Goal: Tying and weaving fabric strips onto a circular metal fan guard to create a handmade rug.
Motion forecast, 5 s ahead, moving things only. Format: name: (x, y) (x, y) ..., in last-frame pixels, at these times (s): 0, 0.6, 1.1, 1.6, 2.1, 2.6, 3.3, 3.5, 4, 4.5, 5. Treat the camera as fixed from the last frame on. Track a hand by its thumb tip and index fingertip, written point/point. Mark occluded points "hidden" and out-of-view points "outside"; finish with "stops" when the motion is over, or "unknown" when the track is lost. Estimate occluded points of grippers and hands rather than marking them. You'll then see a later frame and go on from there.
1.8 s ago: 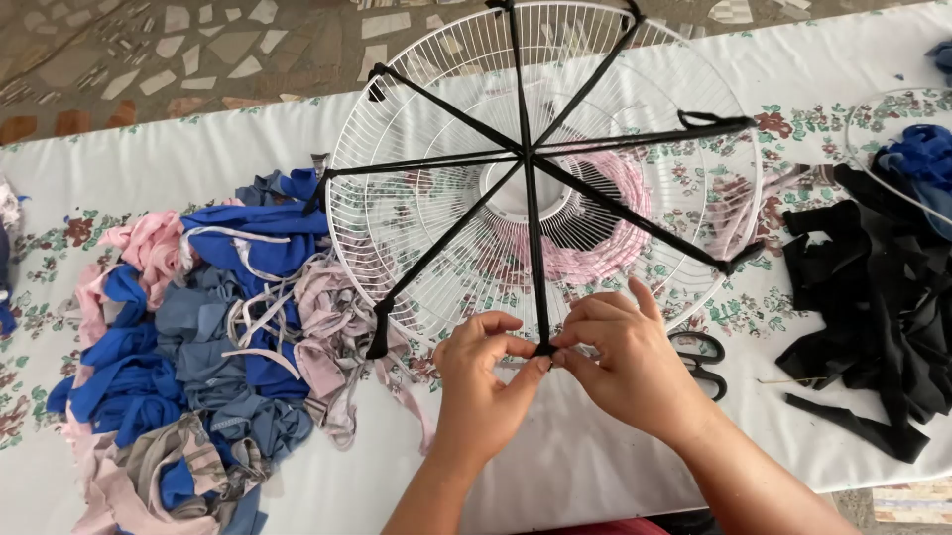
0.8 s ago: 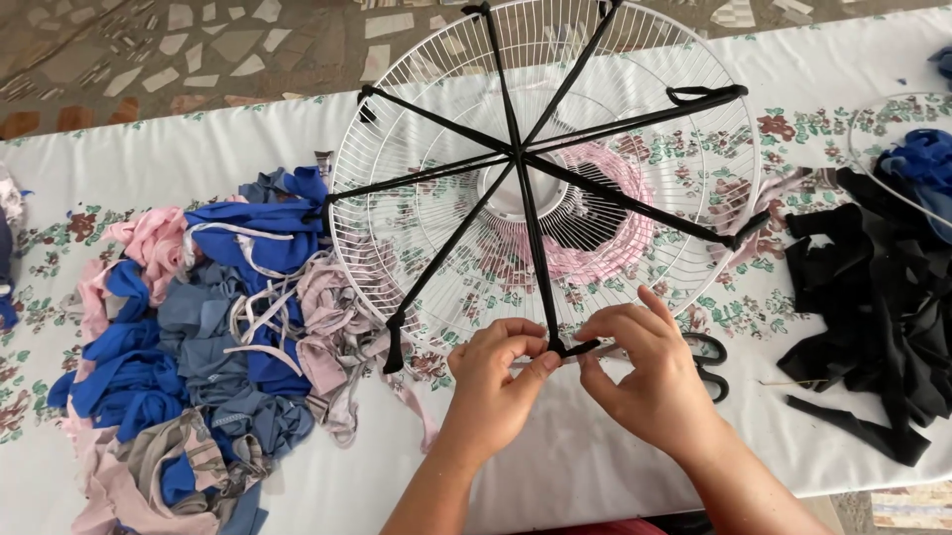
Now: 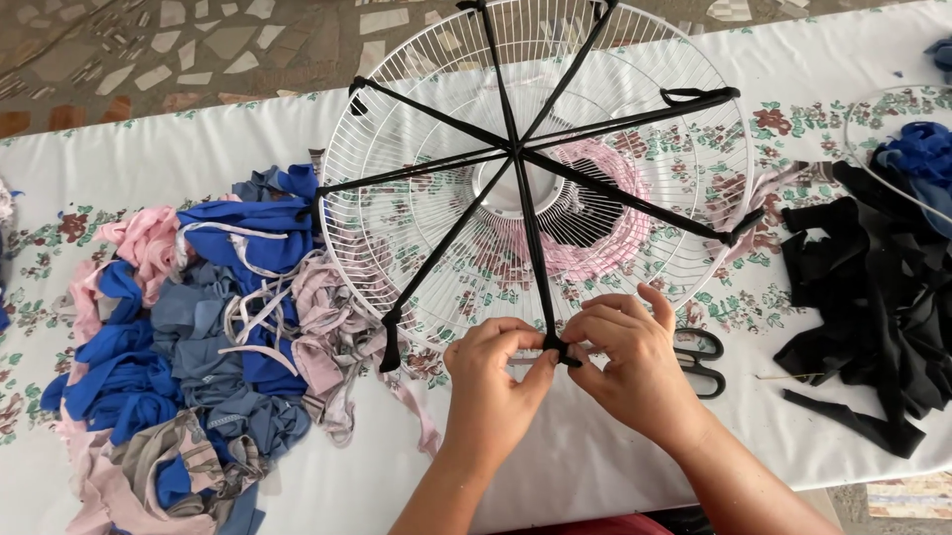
white wire fan guard with black fabric spokes: (525, 163) (523, 159) (526, 162) (521, 162) (522, 165) (523, 163) (533, 162) (534, 165) (608, 104) (562, 141) (558, 161)
left hand: (554, 361)/(547, 352) (548, 358)/(551, 365) (549, 361)/(547, 362) (551, 358)/(549, 363) (528, 315)/(524, 283) (534, 274)/(524, 238) (572, 386)/(528, 346) (544, 364)/(570, 345) (599, 320)/(585, 272) (421, 267)/(427, 249) (574, 337)/(568, 309)
right hand: (577, 358)/(570, 346) (573, 370)/(572, 354) (608, 362)/(608, 348) (594, 356)/(607, 360) (573, 365)/(573, 357) (574, 410)/(572, 408) (627, 358)/(600, 335) (608, 320)/(588, 326) (656, 319)/(649, 269) (637, 323)/(609, 291) (602, 328)/(579, 328)

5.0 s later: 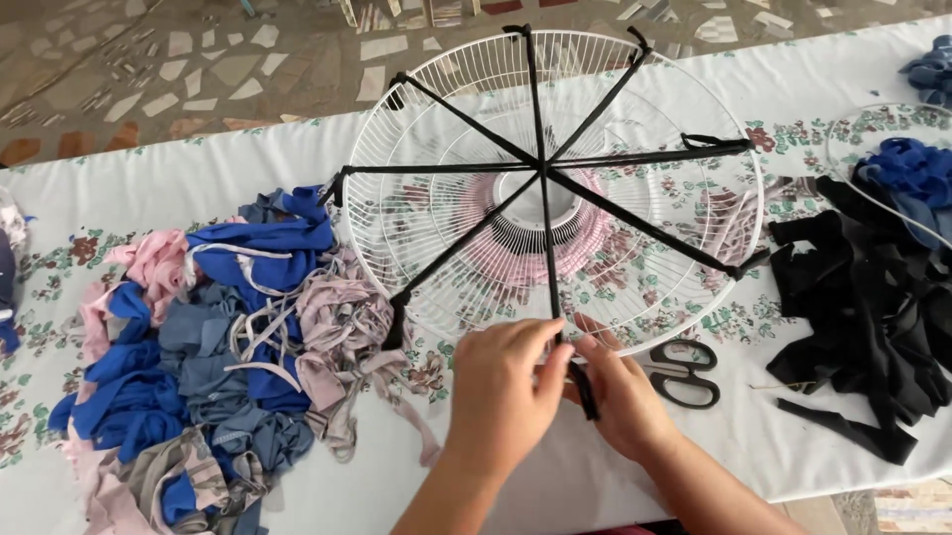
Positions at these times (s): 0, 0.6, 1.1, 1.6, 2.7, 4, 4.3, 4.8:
bunch of black fabric strips: (821, 294) (821, 294) (821, 294) (820, 287) (499, 420) (527, 445) stops
short black fabric strip: hidden hidden hidden hidden hidden (418, 364) (401, 401) (580, 391)
left hand: (566, 350)/(560, 323) (574, 409)/(594, 357) (602, 435)/(638, 412) (598, 411)/(632, 400) (474, 402)/(501, 351) (358, 352)/(396, 351) (303, 366)/(284, 369) (478, 375)/(483, 360)
right hand: (594, 342)/(572, 342) (595, 426)/(572, 417) (684, 368)/(679, 353) (812, 301)/(821, 278) (607, 426)/(577, 385) (605, 469)/(564, 448) (583, 416)/(582, 413) (723, 405)/(725, 372)

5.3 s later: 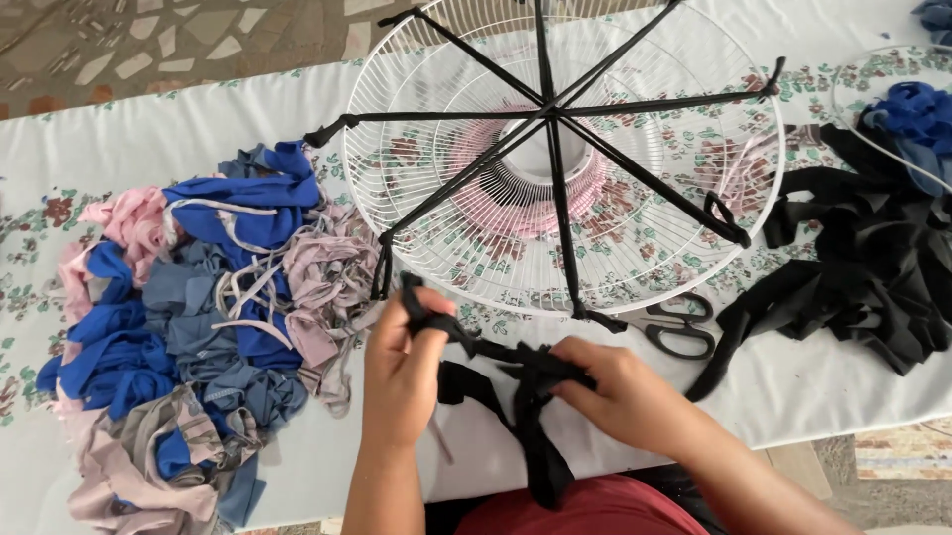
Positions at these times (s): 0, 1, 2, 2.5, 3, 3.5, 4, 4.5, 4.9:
bunch of black fabric strips: (533, 398) (558, 359) (549, 377) stops
long black fabric strip: (751, 309) (792, 280) (508, 318) (560, 299) (579, 351) (546, 320) (585, 351) (566, 312) (599, 341)
left hand: (440, 333)/(451, 312) (500, 402)/(522, 370) (392, 293)/(351, 267) (428, 309)/(436, 279) (574, 357)/(575, 355) (397, 308)/(417, 312) (577, 371)/(573, 373) (425, 338)/(450, 354) (588, 360)/(571, 375)
right hand: (564, 390)/(548, 375) (793, 284)/(810, 277) (685, 339)/(671, 333) (709, 300)/(694, 334) (573, 381)/(588, 381) (737, 229)/(741, 297) (567, 398)/(578, 389) (804, 186)/(792, 260) (572, 386)/(564, 301)

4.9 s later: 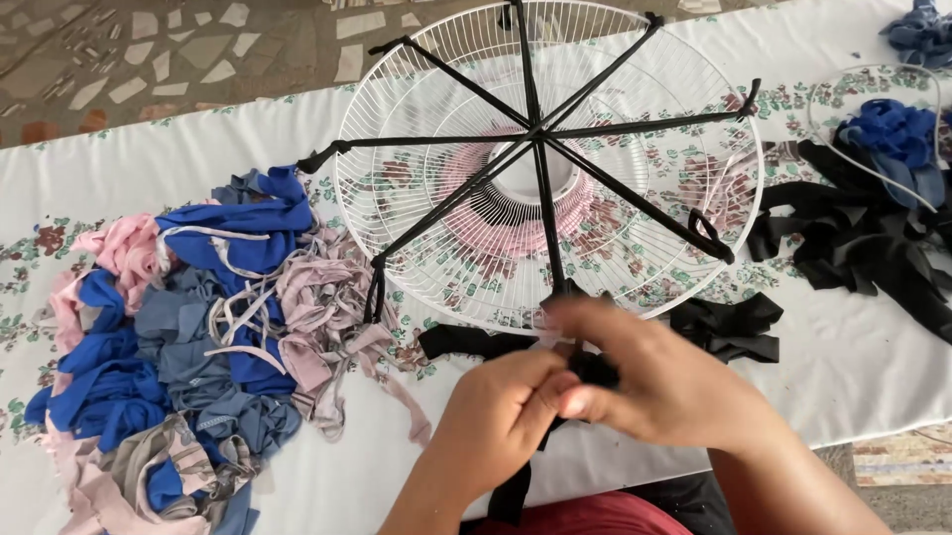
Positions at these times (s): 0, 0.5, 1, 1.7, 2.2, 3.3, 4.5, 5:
long black fabric strip: (586, 366) (555, 322) (558, 356) (569, 284) (618, 335) (577, 314) (565, 387) (641, 354)
left hand: (576, 384)/(561, 399) (391, 354)/(405, 353) (551, 375)/(546, 359) (556, 367)/(545, 373) (436, 359)/(448, 374) (429, 346)/(442, 353) (523, 410)/(545, 412) (499, 425)/(499, 441)
right hand: (560, 412)/(551, 325) (820, 202)/(799, 275) (570, 370)/(597, 394) (595, 311)/(626, 256) (872, 201)/(851, 276) (831, 199)/(808, 267) (633, 369)/(594, 336) (882, 222)/(902, 257)

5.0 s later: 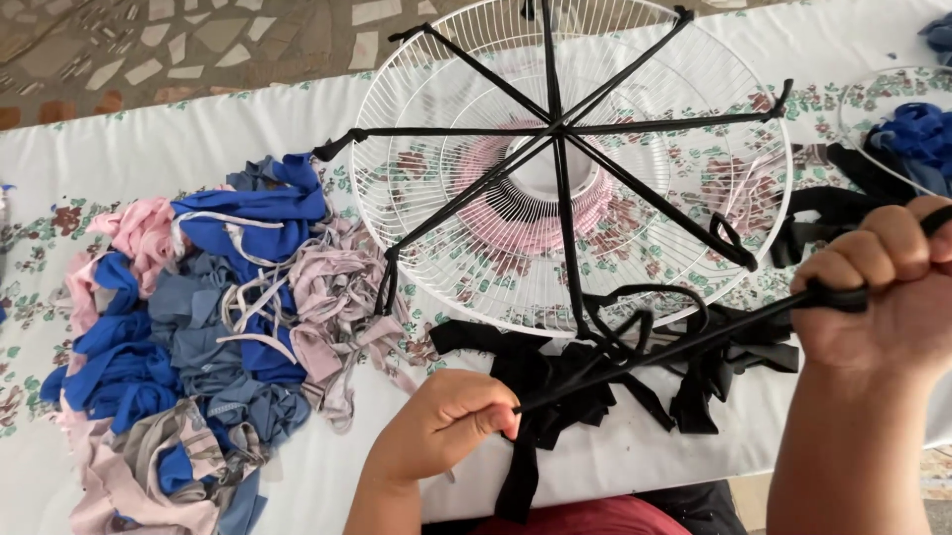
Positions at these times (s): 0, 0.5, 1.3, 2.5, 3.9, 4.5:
black-handled scissors: hidden hidden hidden (670, 339) (733, 427) (744, 335)
long black fabric strip: (662, 354) (573, 380) (600, 364) (639, 312) (557, 344) (557, 351)
left hand: (515, 418)/(513, 433) (569, 415)/(567, 378) (520, 350)/(523, 340) (520, 354)/(519, 341) (512, 325)/(502, 295) (554, 364)/(546, 344)
right hand: (923, 228)/(943, 266) (585, 390)/(591, 386) (693, 367)/(678, 353) (747, 370)/(757, 352) (739, 468)/(722, 412) (666, 402)/(648, 345)

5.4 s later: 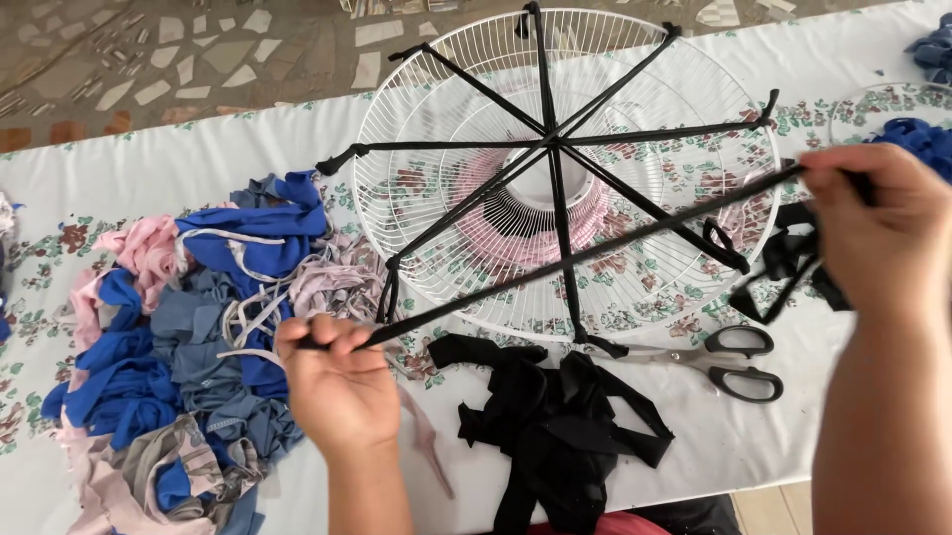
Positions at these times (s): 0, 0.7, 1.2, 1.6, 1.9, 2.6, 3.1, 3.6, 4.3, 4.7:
long black fabric strip: (588, 254) (628, 244) (667, 225) (655, 220) (672, 200) (652, 225) (655, 224) (660, 230) (607, 276) (634, 247)
left hand: (329, 332)/(309, 326) (559, 386)/(576, 377) (458, 333)/(456, 321) (509, 337)/(518, 340) (544, 349)/(550, 347) (542, 349)/(542, 350) (539, 356)/(531, 350) (534, 350)/(528, 344) (529, 407)/(532, 397) (580, 433)/(572, 411)
right hand: (808, 177)/(806, 164) (588, 376)/(540, 306) (592, 263)/(576, 230) (560, 304)/(550, 295) (612, 264)/(613, 229) (559, 336)/(546, 327) (549, 343)/(541, 330) (554, 343)/(540, 326) (604, 276)/(596, 264) (585, 367)/(570, 363)

